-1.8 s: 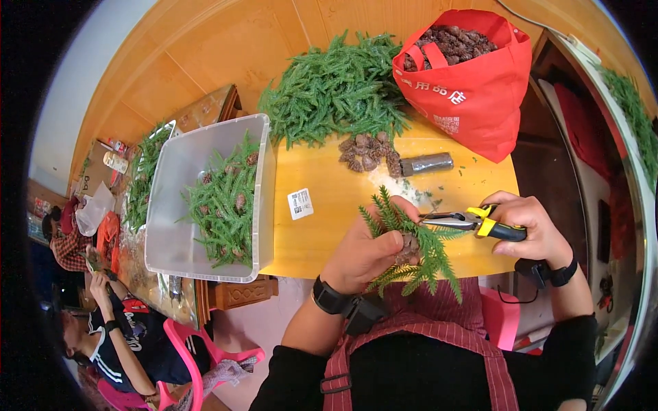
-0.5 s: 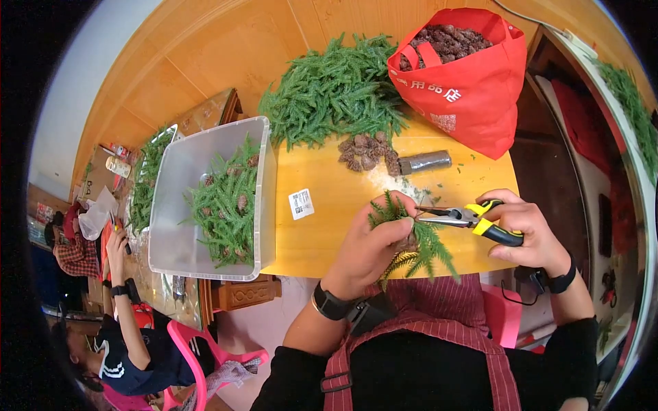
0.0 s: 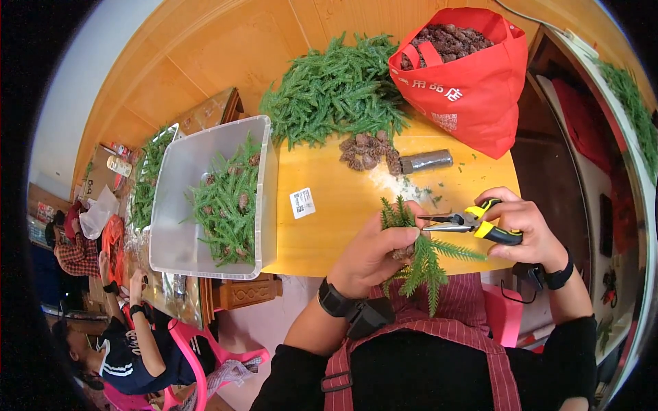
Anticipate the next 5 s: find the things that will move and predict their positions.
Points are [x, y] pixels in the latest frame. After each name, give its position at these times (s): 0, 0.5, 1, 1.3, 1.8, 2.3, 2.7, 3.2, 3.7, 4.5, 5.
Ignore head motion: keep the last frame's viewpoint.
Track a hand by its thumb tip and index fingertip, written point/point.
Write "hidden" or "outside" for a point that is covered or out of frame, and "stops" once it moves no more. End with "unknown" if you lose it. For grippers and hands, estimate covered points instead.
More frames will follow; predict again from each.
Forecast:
yellow and black needle-nose pliers: [474, 224] [472, 219] [471, 223] [471, 226] [468, 222] [471, 227] [470, 218] [468, 223] [471, 229] [462, 223] [459, 223]
green pine sprig bunch with pine cone: [411, 247] [397, 223] [404, 242] [405, 250] [391, 225] [405, 248] [393, 222] [404, 242] [406, 248] [392, 224] [388, 221]
left hand: [412, 231]/[413, 221] [413, 221]/[408, 214] [406, 225]/[403, 224] [409, 230]/[408, 223] [407, 211]/[404, 214] [410, 232]/[407, 227] [412, 214]/[406, 214] [411, 226]/[406, 220] [411, 231]/[408, 224] [403, 218]/[403, 210] [403, 214]/[401, 208]
right hand: [490, 259]/[503, 236] [487, 256]/[501, 241] [488, 259]/[503, 239] [485, 260]/[500, 240] [485, 257]/[503, 245] [487, 260]/[502, 241] [484, 256]/[503, 242] [482, 260]/[501, 243] [484, 260]/[497, 243] [473, 264]/[482, 244] [472, 268]/[487, 250]

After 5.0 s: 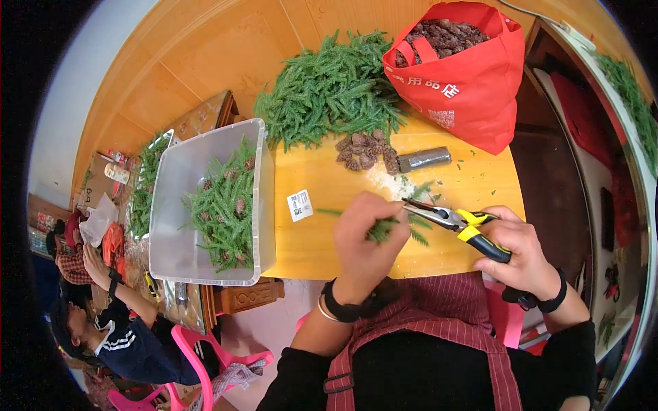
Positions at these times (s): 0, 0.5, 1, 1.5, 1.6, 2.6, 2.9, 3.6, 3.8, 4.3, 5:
yellow and black needle-nose pliers: [461, 223] [464, 229] [464, 233] [474, 217] [476, 216] [476, 230] [485, 246] [492, 265] [496, 271] [488, 259] [499, 224]
green pine sprig bunch with pine cone: [388, 224] [400, 241] [402, 249] [405, 231] [406, 230] [409, 226] [416, 232] [424, 247] [429, 253] [421, 238] [415, 232]
left hand: [403, 216]/[400, 210] [406, 232]/[397, 226] [404, 238]/[397, 230] [407, 219]/[408, 209] [404, 219]/[407, 207] [415, 237]/[409, 219] [421, 246]/[413, 227] [433, 262]/[433, 239] [437, 267]/[433, 248] [434, 254]/[430, 237] [423, 247]/[413, 223]
right hand: [474, 269]/[489, 250] [480, 269]/[490, 247] [478, 268]/[491, 248] [487, 265]/[496, 243] [490, 264]/[497, 243] [499, 273]/[518, 248] [523, 271]/[516, 269] [531, 274]/[528, 285] [535, 261]/[534, 285] [517, 279]/[497, 299] [501, 266]/[505, 238]

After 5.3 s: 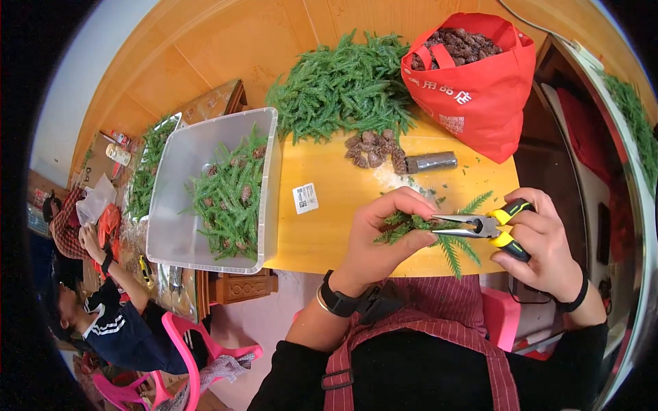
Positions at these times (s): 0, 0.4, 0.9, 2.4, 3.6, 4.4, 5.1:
left hand: [436, 239]/[427, 219] [434, 235]/[431, 217] [435, 233]/[430, 215] [441, 238]/[433, 215] [443, 244]/[439, 225] [437, 258]/[439, 229] [437, 242]/[426, 217]
right hand: [497, 261]/[512, 236] [494, 256]/[514, 234] [497, 254]/[517, 235] [495, 256]/[515, 232] [502, 248]/[514, 222] [500, 249]/[518, 226] [496, 260]/[506, 235]

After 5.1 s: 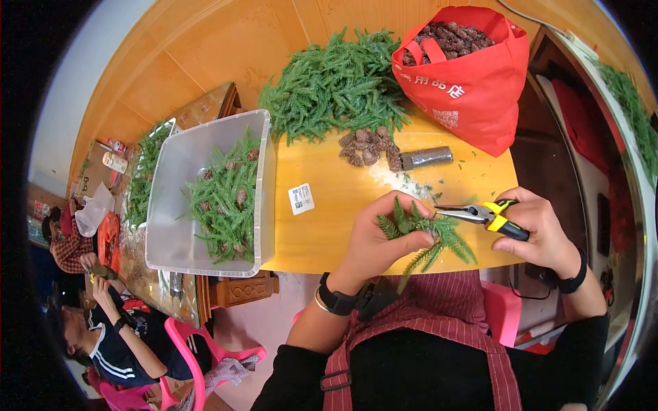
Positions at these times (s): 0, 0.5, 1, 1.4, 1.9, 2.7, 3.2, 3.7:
yellow and black needle-nose pliers: [486, 216] [488, 221] [490, 228] [492, 224] [483, 225] [488, 227] [508, 196] [492, 192]
green pine sprig bunch with pine cone: [422, 232] [423, 238] [422, 242] [423, 239] [420, 230] [421, 229] [267, 179] hidden
left hand: [433, 239]/[421, 214] [432, 244]/[418, 219] [432, 247]/[423, 233] [434, 244]/[423, 229] [431, 237]/[421, 218] [437, 245]/[427, 224] [290, 181]/[277, 172] [317, 166]/[306, 138]
right hand: [494, 256]/[504, 229] [495, 261]/[501, 237] [501, 261]/[520, 240] [504, 261]/[520, 241] [491, 263]/[507, 245] [495, 256]/[511, 236] [514, 221]/[518, 214] [499, 221]/[504, 205]

